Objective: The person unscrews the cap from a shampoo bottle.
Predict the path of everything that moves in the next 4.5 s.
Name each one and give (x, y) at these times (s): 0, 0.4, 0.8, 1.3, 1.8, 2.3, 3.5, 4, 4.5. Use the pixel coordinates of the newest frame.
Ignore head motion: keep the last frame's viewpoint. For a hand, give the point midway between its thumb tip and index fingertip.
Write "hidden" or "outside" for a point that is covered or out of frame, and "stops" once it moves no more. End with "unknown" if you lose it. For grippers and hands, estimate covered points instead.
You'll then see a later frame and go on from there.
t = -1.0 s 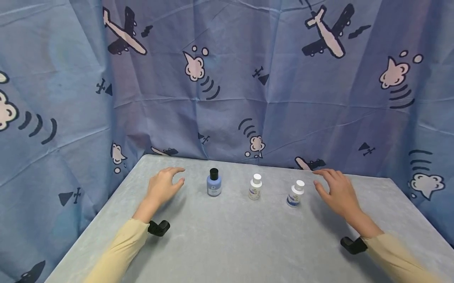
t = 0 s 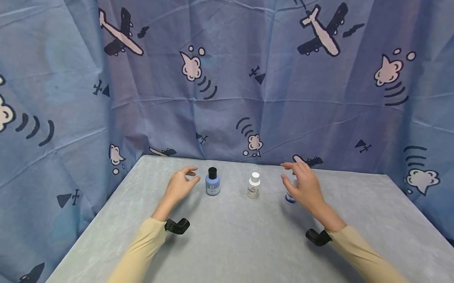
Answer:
left hand: (207, 172) (211, 171) (216, 173) (221, 178) stops
right hand: (290, 170) (273, 172) (259, 175) (247, 172) (239, 168) (233, 168) (226, 167) (225, 164) (222, 165)

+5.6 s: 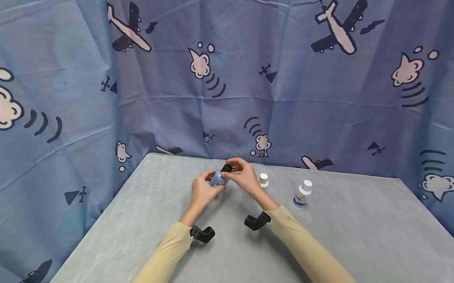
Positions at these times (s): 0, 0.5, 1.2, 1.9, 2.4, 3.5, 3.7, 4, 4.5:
small blue shampoo bottle: (219, 179) (220, 180) (222, 180) (223, 182) (222, 184) (222, 188) (222, 189) (224, 186) (221, 182)

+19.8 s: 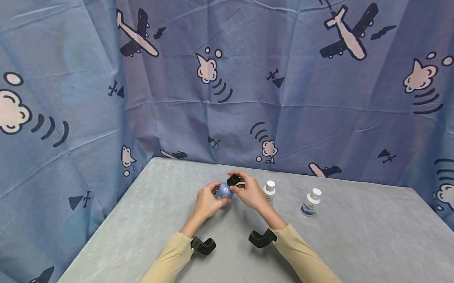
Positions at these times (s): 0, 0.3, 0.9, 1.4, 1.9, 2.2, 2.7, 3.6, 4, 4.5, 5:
black bottle cap: (233, 180) (232, 179) (234, 179) (236, 180) (236, 183) (236, 186) (234, 190) (235, 197) (235, 197) (235, 197) hidden
left hand: (236, 191) (234, 191) (232, 188) (230, 187) (229, 188) (229, 187) (228, 188) (223, 192) (222, 194) (236, 196) (253, 187)
right hand: (237, 180) (237, 180) (238, 179) (241, 179) (241, 183) (241, 186) (240, 190) (242, 196) (245, 194) (249, 190) (260, 184)

